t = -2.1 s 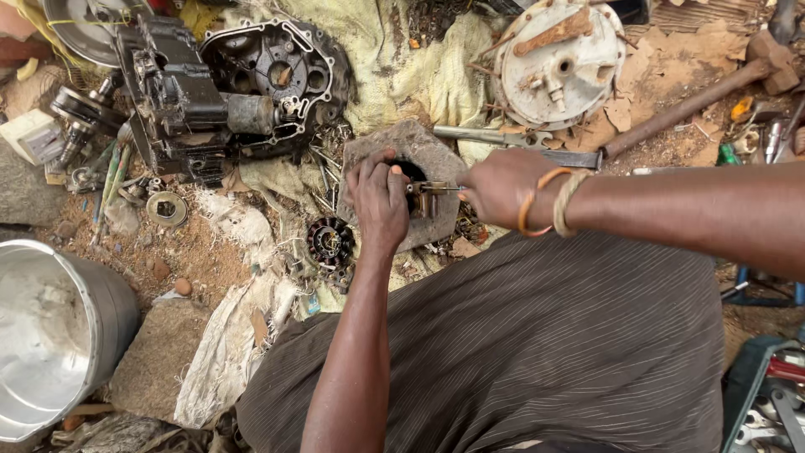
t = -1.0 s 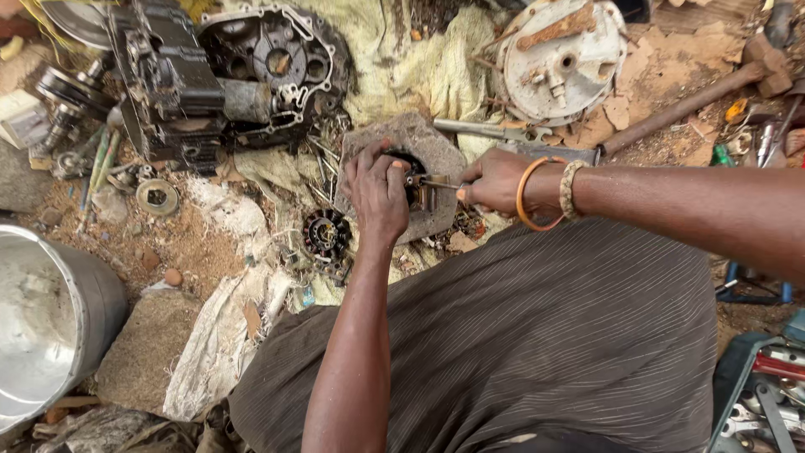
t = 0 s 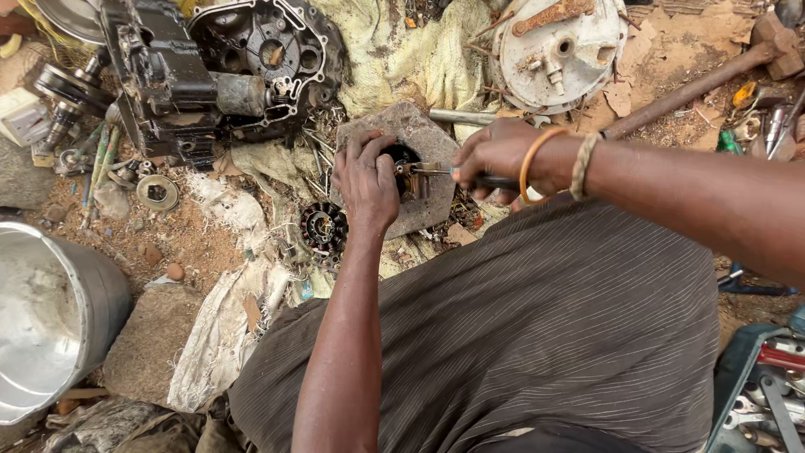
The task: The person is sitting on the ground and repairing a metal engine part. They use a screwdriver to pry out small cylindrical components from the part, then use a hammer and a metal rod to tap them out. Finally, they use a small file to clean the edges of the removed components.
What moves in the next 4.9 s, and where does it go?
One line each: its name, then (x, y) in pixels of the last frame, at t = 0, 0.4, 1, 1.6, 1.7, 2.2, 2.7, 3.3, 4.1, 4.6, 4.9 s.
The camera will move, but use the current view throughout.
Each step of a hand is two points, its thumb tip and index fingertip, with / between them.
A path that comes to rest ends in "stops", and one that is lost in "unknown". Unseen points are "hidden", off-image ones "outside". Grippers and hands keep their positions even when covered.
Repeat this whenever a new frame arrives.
blue and black screwdriver: (478, 180) (448, 165) (455, 174) (471, 179) (442, 181) (475, 177) (469, 160) (461, 166) (443, 161) (448, 158) (443, 166)
left hand: (382, 158)/(391, 148) (384, 156)/(393, 145) (380, 159)/(388, 148) (384, 159)/(391, 154) (382, 160)/(391, 154) (386, 153)/(394, 146) (386, 155)/(395, 148) (384, 152)/(394, 149) (379, 151)/(386, 147) (373, 153)/(382, 148) (370, 139)/(372, 129)
right hand: (469, 186)/(462, 180) (480, 178)/(467, 168) (454, 189)/(458, 166) (451, 185)/(454, 179) (445, 187)/(450, 197) (460, 184)/(459, 172) (455, 174)/(466, 170) (458, 171)/(456, 157) (455, 173)/(479, 172) (497, 71)/(481, 95) (473, 98)/(469, 116)

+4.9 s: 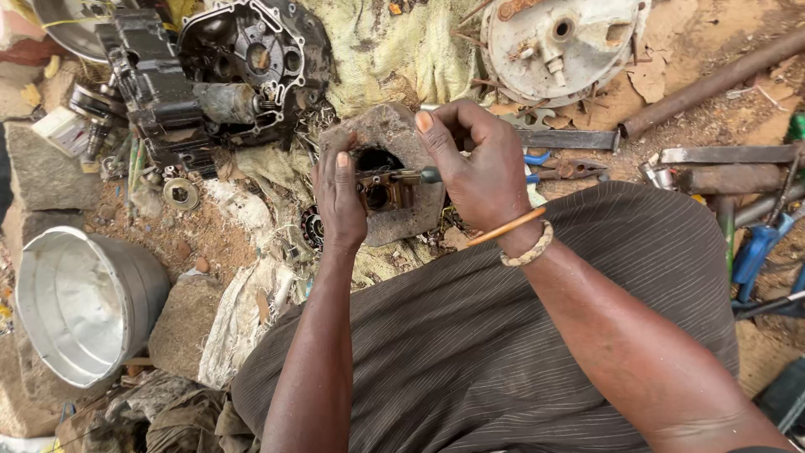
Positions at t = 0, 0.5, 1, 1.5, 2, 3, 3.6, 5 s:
blue and black screwdriver: (429, 175) (441, 186) (423, 198) (412, 196) (402, 205) (413, 214) (392, 199) (431, 178)
left hand: (339, 158)/(353, 140) (310, 150)/(338, 150) (312, 151)/(333, 146) (335, 172)/(326, 136) (327, 167)/(323, 143) (325, 160)/(323, 139) (335, 182)/(320, 145) (334, 155)/(334, 144)
right hand: (420, 120)/(426, 136) (436, 201)/(441, 183) (414, 207)/(419, 190) (401, 204)/(401, 185) (408, 215)/(406, 200) (414, 225)/(414, 200) (399, 214)/(387, 187) (443, 186)/(450, 159)

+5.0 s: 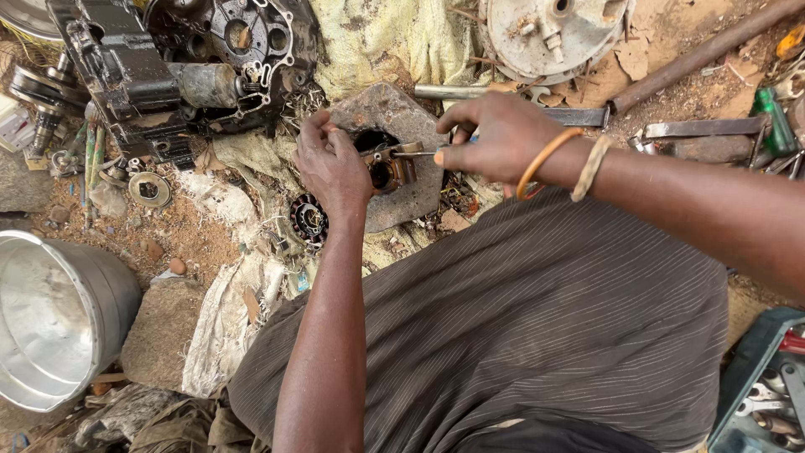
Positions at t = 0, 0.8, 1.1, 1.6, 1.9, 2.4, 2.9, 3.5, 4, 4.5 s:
blue and black screwdriver: (440, 152) (433, 154) (453, 162) (468, 153) (448, 130) (453, 159) (473, 170) (478, 160) (469, 157) (448, 162)
metal rocker arm housing: (386, 167) (395, 171) (393, 174) (397, 167) (398, 165) (398, 172) (400, 168) (405, 167) (406, 172) (400, 171)
left hand: (332, 132)/(330, 121) (344, 140)/(340, 124) (346, 145)/(333, 116) (345, 141)/(340, 121) (347, 137)/(338, 113) (345, 137)/(332, 112) (347, 135)/(338, 117) stops
right hand: (455, 159)/(457, 134) (438, 158)/(440, 143) (466, 179)/(467, 162) (444, 165)/(450, 154) (472, 175)/(446, 146) (471, 179)/(472, 151) (455, 169)/(464, 147) (465, 153)/(470, 136) (456, 161)/(451, 131) (467, 178)/(448, 146)

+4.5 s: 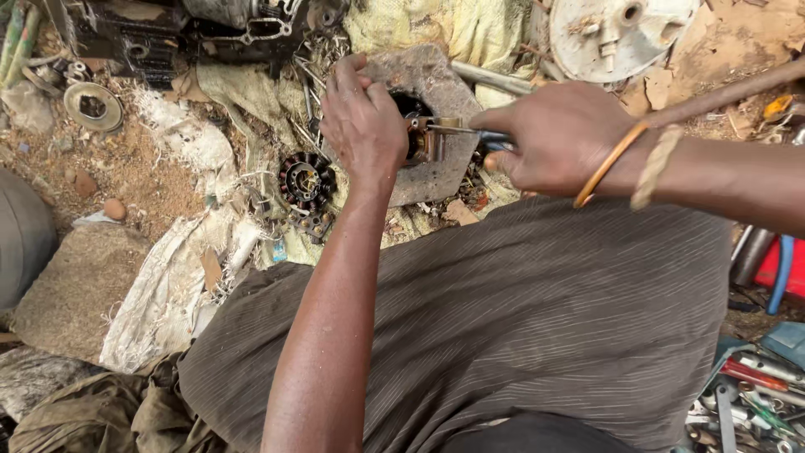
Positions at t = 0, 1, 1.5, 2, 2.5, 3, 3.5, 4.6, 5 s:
blue and black screwdriver: (488, 136) (519, 79) (525, 77) (514, 75) (502, 76) (484, 126) (464, 139) (503, 143) (489, 124)
metal rocker arm housing: (421, 138) (401, 130) (384, 136) (403, 146) (401, 165) (409, 165) (389, 148) (406, 132) (407, 130)
left hand: (374, 79)/(364, 57) (346, 72)/(341, 56) (325, 113)/(318, 109) (383, 123)/(346, 130) (400, 194)/(342, 151) (407, 201)/(373, 168) (376, 177)/(353, 156) (361, 103)/(388, 112) (373, 102)/(396, 109)
right hand: (509, 155)/(488, 121) (503, 93)/(514, 56) (507, 96)/(521, 58) (495, 95)/(509, 57) (486, 98)/(497, 57) (474, 130)/(458, 113) (459, 178)/(444, 139) (518, 161)/(516, 136) (497, 137)/(508, 119)

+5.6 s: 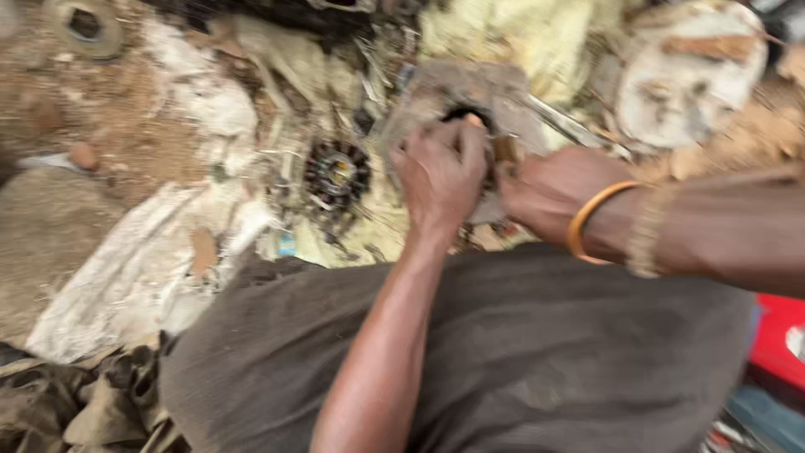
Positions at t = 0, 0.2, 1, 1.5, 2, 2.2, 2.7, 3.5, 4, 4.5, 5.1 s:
blue and black screwdriver: (544, 181) (537, 185) (528, 171) (516, 185) (603, 200) (614, 212) (494, 208) (298, 325) (544, 252) (559, 224) (542, 225)
metal rocker arm housing: (496, 157) (499, 154) (486, 148) (495, 169) (473, 143) (434, 130) (334, 192) (341, 182) (384, 174) (368, 178) (363, 170)
small dark metal component: hidden hidden hidden hidden (473, 237) (473, 237) (370, 289) (41, 452) hidden hidden hidden
left hand: (473, 121)/(477, 142) (478, 125)/(486, 146) (466, 135)/(459, 137) (494, 127)/(480, 134) (460, 97)/(456, 110) (401, 102)/(395, 89) (293, 197)/(309, 187) (308, 174)/(318, 173) (332, 174)/(351, 170) (303, 179)/(341, 167) (322, 181)/(354, 160)
right hand: (514, 204)/(512, 183) (603, 210)/(566, 170) (533, 173)/(536, 153) (545, 210)/(574, 198) (615, 230)/(628, 201) (621, 225)/(611, 210) (475, 224)/(489, 193) (251, 348)/(245, 282) (534, 231)/(530, 223) (544, 222)/(544, 194) (532, 231)/(537, 196)

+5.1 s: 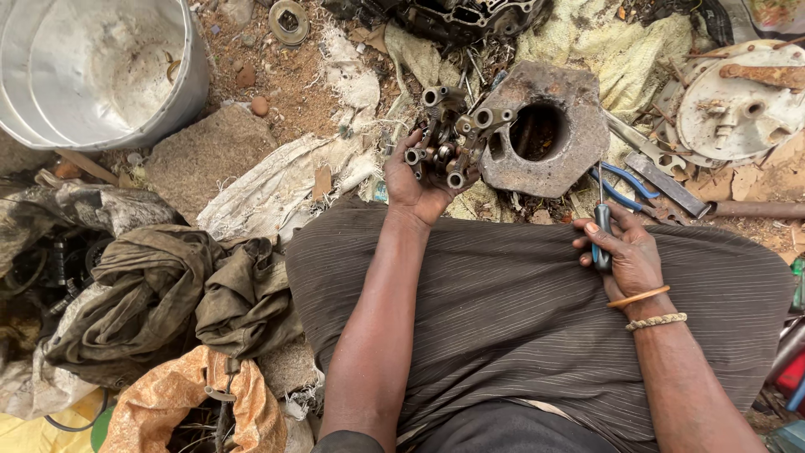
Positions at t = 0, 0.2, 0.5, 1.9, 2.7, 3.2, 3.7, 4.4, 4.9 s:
blue and black screwdriver: (601, 226) (596, 228) (594, 230) (656, 195) (568, 200) (529, 202) (560, 206) (571, 192) (570, 185)
metal rocker arm housing: (450, 136) (456, 133) (511, 116) (543, 157) (568, 149) (559, 156) (558, 160) (545, 147) (545, 147)
flat metal bar: (667, 185) (667, 185) (667, 185) (667, 185) (667, 185) (667, 185) (631, 208) outside (629, 245)
left hand: (416, 136)/(445, 128) (425, 137)/(456, 130) (478, 116)/(478, 114) (526, 190)/(552, 140) (564, 176)/(566, 156) (553, 158)/(549, 149) (559, 165)/(544, 155) (556, 150)/(541, 148) (551, 146)/(544, 146)
right hand: (590, 226)/(601, 202) (587, 227)/(595, 205) (582, 234)/(597, 217) (639, 209)/(686, 176) (600, 206)/(629, 140) (759, 194)/(772, 197) (664, 223)/(667, 218) outside/(799, 273) (610, 267)/(616, 265)

